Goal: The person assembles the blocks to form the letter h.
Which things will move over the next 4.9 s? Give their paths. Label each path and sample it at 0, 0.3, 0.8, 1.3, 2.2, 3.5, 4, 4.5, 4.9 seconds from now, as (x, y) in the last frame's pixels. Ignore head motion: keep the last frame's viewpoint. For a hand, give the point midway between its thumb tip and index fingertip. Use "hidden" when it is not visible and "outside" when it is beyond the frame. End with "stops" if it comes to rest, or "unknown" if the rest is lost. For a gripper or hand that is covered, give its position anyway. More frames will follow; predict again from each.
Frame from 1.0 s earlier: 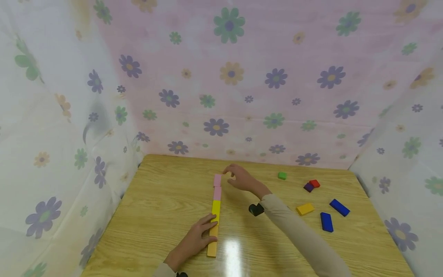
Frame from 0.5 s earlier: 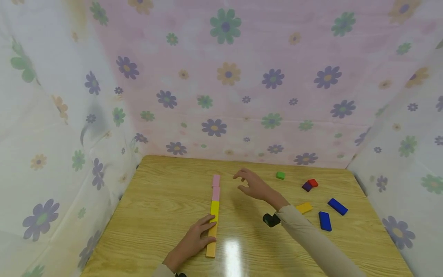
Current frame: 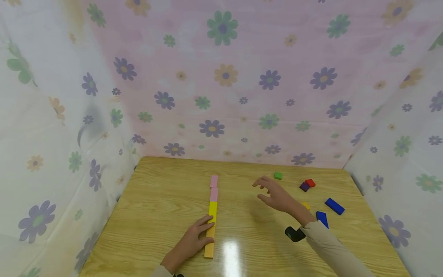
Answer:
blue rectangular block: (323, 219) (323, 219) (323, 219) (323, 219) (323, 221) (319, 220) (302, 219) (286, 224) (275, 230)
right hand: (259, 192) (272, 197) (290, 202) (308, 209) (325, 223) (319, 221) (303, 221) (287, 227) (276, 233)

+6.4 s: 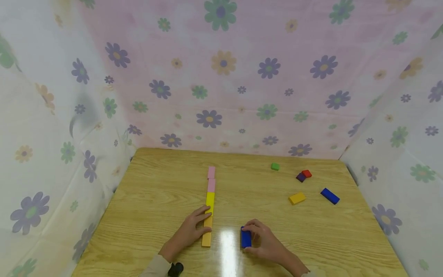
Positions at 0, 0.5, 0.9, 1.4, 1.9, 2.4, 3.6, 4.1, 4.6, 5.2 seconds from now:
right hand: (247, 241) (245, 242) (245, 243) (245, 243) (253, 234) (277, 216) (324, 197) (337, 196) (333, 197) (330, 199)

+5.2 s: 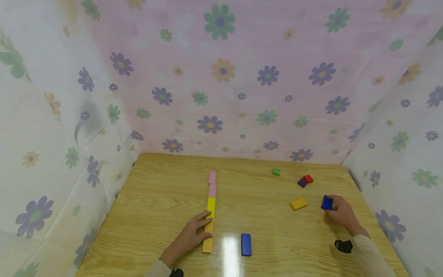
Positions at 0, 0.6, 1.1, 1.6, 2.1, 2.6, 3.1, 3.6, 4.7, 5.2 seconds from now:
blue rectangular block: (327, 202) (329, 205) (323, 201) (305, 197) (289, 198) (277, 202) (269, 206) (260, 210) (249, 218) (247, 221)
right hand: (332, 205) (333, 207) (327, 204) (309, 201) (293, 202) (281, 206) (273, 210) (264, 214) (252, 223) (249, 226)

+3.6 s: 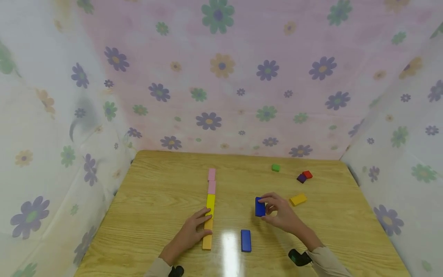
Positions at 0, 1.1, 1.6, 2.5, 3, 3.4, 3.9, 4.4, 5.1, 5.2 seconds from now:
blue rectangular block: (260, 207) (248, 216) (246, 218) stops
right hand: (264, 211) (251, 220) (249, 222) (249, 223) (248, 223) (249, 223) (254, 218) (265, 208) (293, 196) (296, 195)

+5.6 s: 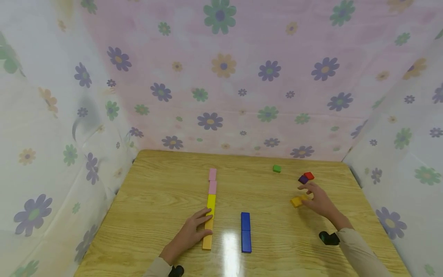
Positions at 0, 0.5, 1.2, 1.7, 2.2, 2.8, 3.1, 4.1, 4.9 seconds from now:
orange-yellow rectangular block: (298, 201) (298, 201) (296, 201) (289, 193) (272, 190) (254, 189) (246, 191) (227, 198) (223, 199)
right hand: (305, 195) (304, 202) (303, 203) (295, 196) (279, 193) (261, 193) (253, 195) (232, 200) (228, 202)

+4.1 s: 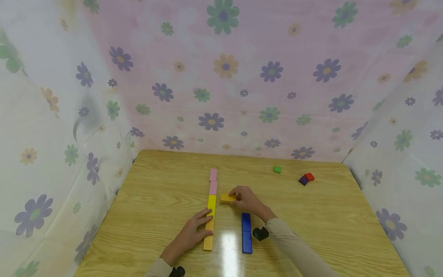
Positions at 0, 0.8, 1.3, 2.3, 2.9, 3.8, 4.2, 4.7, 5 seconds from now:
right hand: (233, 201) (229, 203) (231, 200) (263, 186) (280, 182) (306, 179) (305, 182) (306, 185) (304, 187)

